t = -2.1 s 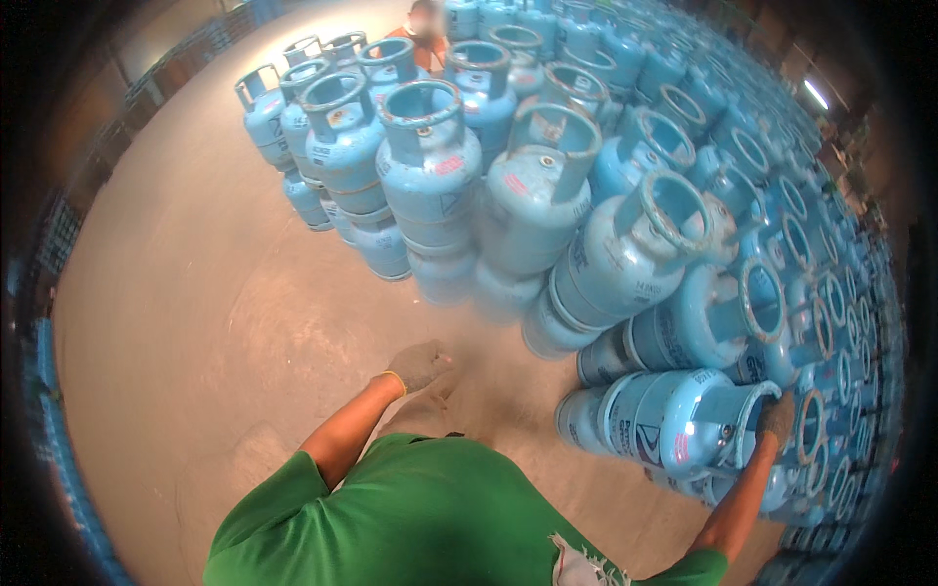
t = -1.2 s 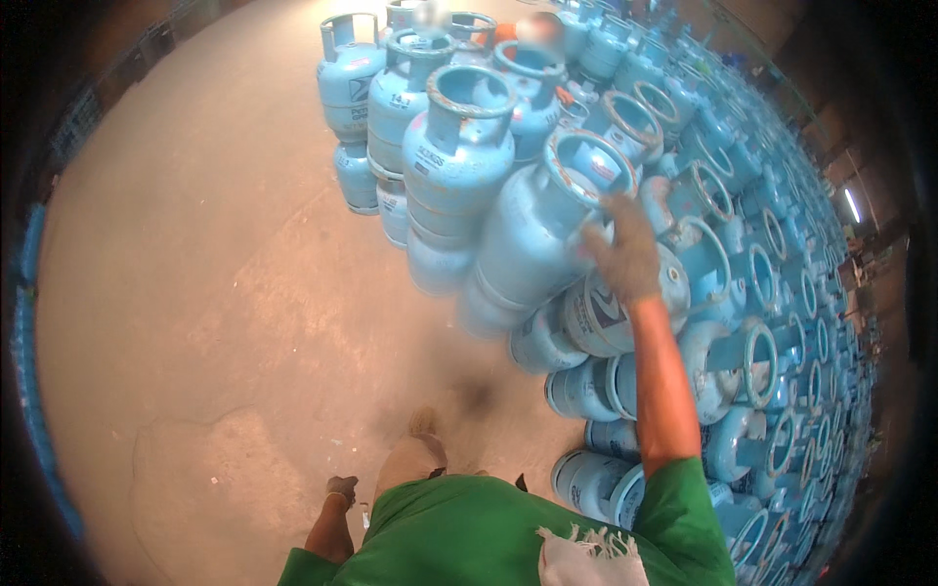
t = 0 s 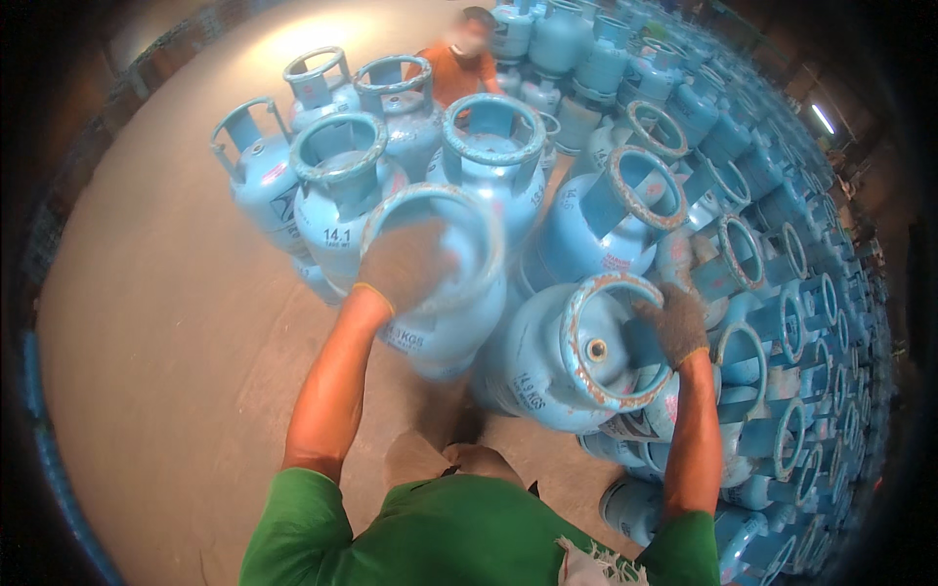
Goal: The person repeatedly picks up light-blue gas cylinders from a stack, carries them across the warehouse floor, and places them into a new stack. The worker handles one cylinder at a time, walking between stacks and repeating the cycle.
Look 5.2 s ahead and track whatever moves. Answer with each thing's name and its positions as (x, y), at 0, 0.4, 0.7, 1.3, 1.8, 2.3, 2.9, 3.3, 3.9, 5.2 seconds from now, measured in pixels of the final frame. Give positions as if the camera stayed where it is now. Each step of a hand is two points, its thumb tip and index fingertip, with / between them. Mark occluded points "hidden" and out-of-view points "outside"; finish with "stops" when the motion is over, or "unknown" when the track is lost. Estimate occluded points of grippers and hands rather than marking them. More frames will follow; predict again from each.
left hand: (459, 256)/(449, 237) (476, 288)/(467, 258) (485, 328)/(485, 288) (476, 352)/(495, 305) (493, 329)/(496, 285) (510, 402)/(531, 376) outside outside outside unknown
right hand: (639, 307)/(651, 295) (642, 319)/(662, 301) (646, 325)/(662, 307) (649, 331)/(687, 324) (352, 545)/(367, 556) (304, 565)/(302, 560) (243, 576)/(241, 566) (232, 566)/(232, 557) outside/(178, 584) unknown

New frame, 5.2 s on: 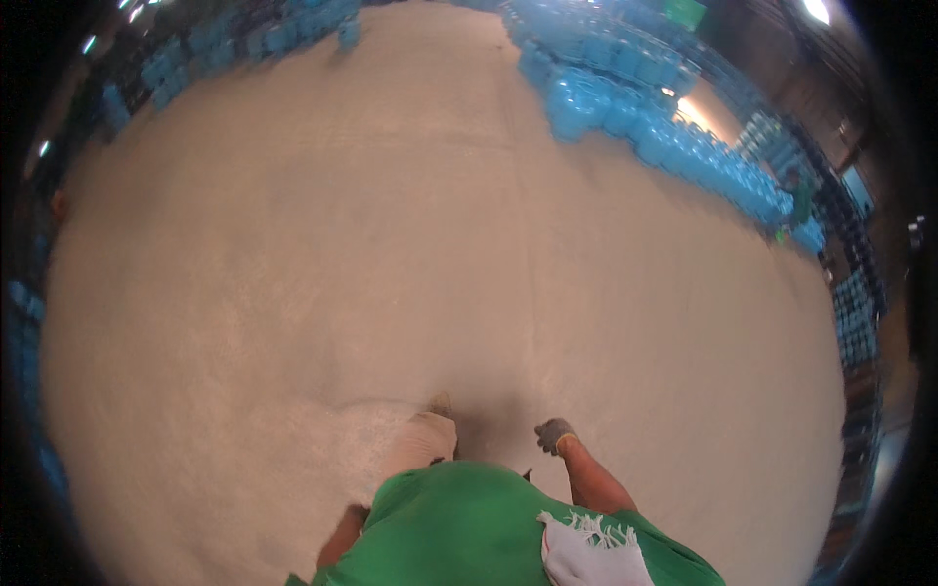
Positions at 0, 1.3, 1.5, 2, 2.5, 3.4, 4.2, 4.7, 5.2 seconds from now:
left hand: (375, 504)/(369, 504) (423, 186)/(421, 192) (446, 102)/(436, 107) (452, 111)/(450, 116) (456, 87)/(456, 92) (456, 56)/(455, 60) (442, 20)/(438, 23) (451, 25)/(450, 28) (452, 17)/(449, 19)
right hand: (534, 440)/(537, 442) (532, 155)/(537, 165) (543, 161)/(547, 168) (537, 116)/(539, 120) (529, 83)/(532, 86) (502, 45)/(504, 46) (501, 35)/(501, 37) (493, 24)/(495, 26) (497, 19)/(497, 20)

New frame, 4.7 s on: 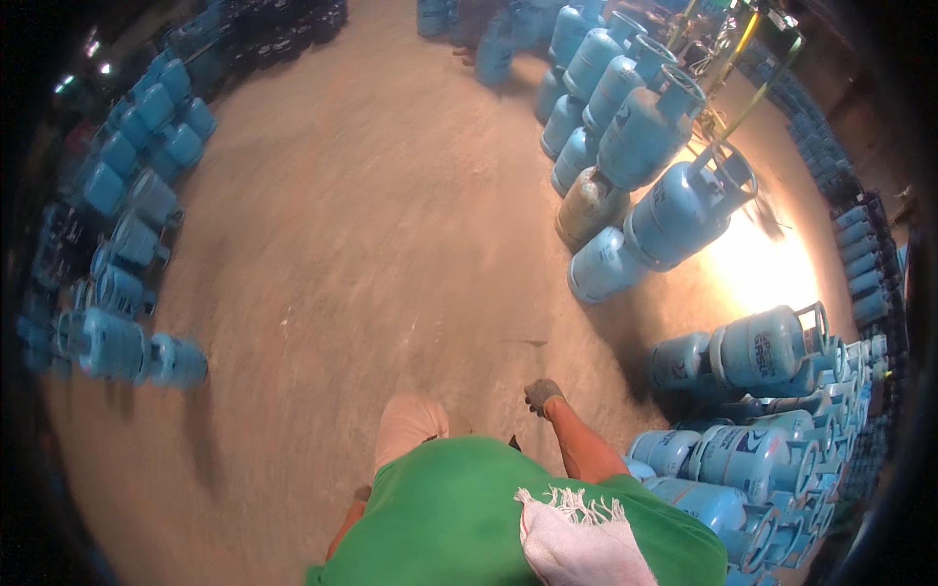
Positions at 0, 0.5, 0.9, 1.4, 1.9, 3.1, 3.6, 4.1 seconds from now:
left hand: (376, 489)/(378, 490) (375, 313)/(367, 312) (380, 173)/(374, 175) (402, 193)/(400, 204) (400, 81)/(398, 85) outside/(501, 4) outside (523, 15)/(523, 20)
right hand: (527, 402)/(530, 405) (541, 331)/(542, 337) (526, 240)/(525, 241) (511, 108)/(511, 115) (522, 102)/(523, 108) (550, 46)/(551, 50) (566, 44)/(568, 47) outside

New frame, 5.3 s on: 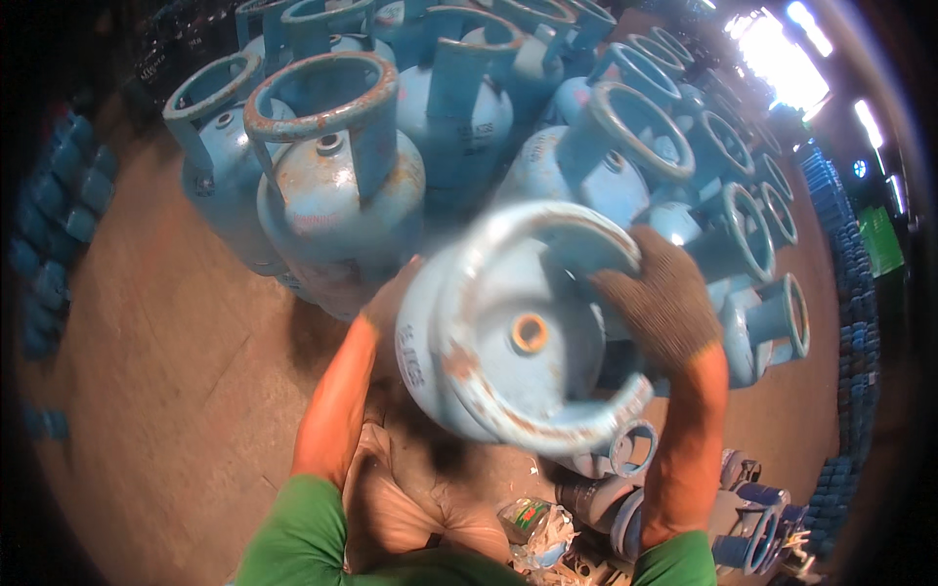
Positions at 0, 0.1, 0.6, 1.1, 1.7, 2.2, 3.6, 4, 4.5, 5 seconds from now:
light-blue gas cylinder marked 15.0 KGS: (513, 325) (501, 317) (566, 373) (596, 419) (567, 465) (480, 499) (206, 525) (161, 527) (153, 544) (142, 553)
light-blue gas cylinder: hidden hidden (432, 400) (416, 396) (411, 405) (355, 471) (246, 406) (195, 423) (168, 453) (151, 476)
left hand: (429, 292)/(434, 267) (436, 278)/(444, 256) (471, 362)/(461, 356) (418, 434)/(405, 420) (390, 419)/(402, 422) outside/(349, 547) (167, 580)/(173, 577) (118, 527)/(118, 514) (149, 583)/(139, 575) unknown
right hand: (608, 277)/(622, 248) (616, 281)/(625, 253) (678, 340)/(667, 315) (733, 377)/(727, 363) (682, 511)/(686, 476) (542, 548)/(523, 530) (275, 457)/(277, 436) (225, 525)/(202, 478) unknown

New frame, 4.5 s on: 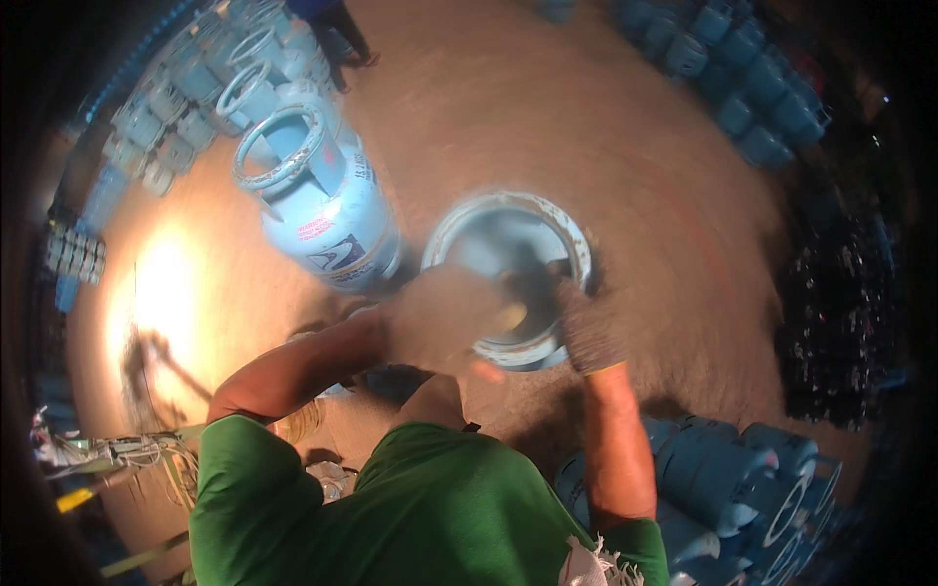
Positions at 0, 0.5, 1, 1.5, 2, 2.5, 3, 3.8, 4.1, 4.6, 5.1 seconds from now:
light-blue gas cylinder marked 15.0 KGS: (506, 281) (479, 151) (471, 98) (450, 71) (426, 49) (415, 35) (385, 11) (371, 7) outside outside (346, 2)
light-blue gas cylinder: (595, 309) (552, 202) (555, 163) (532, 106) (486, 46) (468, 22) (445, 14) hidden hidden outside outside
left hand: (501, 367)/(502, 314) (441, 155)/(418, 151) (429, 39)/(414, 49) (412, 19)/(420, 19) (441, 23)/(434, 20) (425, 1)/(421, 3) (362, 1)/outside outside outside outside outside
right hand: (557, 265)/(574, 233) (597, 228)/(604, 225) (601, 379)/(605, 369) (617, 243)/(625, 248) (478, 75)/(479, 82) (449, 45)/(450, 44) (478, 81)/(477, 83) (415, 18)/(415, 35) (403, 3)/(396, 10) (394, 31)/(389, 31) (385, 16)/(387, 18)

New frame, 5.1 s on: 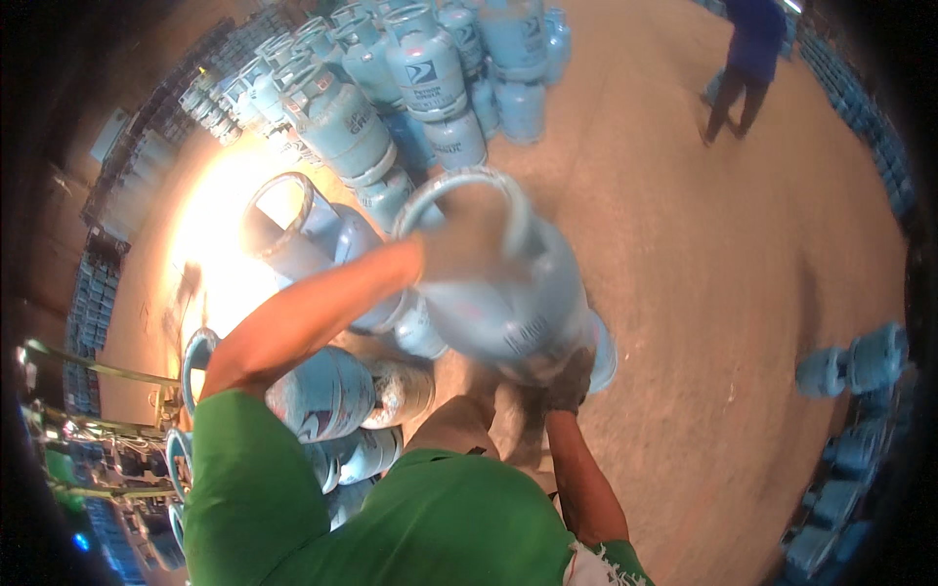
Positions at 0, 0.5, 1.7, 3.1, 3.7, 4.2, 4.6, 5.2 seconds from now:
light-blue gas cylinder marked 15.0 KGS: (498, 286) (488, 254) (601, 115) (635, 66) (635, 64) (644, 30) (662, 17) (671, 21)
light-blue gas cylinder: (594, 355) (537, 323) (633, 194) (677, 98) hidden hidden hidden (681, 43)
left hand: (505, 283)/(510, 254) (512, 215)/(496, 205) (595, 69)/(575, 73) (656, 34)/(651, 37) (646, 33)/(648, 32) (675, 23)/(668, 35) (638, 21)/(643, 20) (676, 7)/(667, 9)
right hand: (561, 353)/(575, 341) (587, 270)/(574, 265) (642, 187)/(638, 190) (678, 119)/(671, 121) (681, 85)/(681, 94) (639, 36)/(665, 31) (675, 20)/(683, 16) (692, 46)/(695, 60)

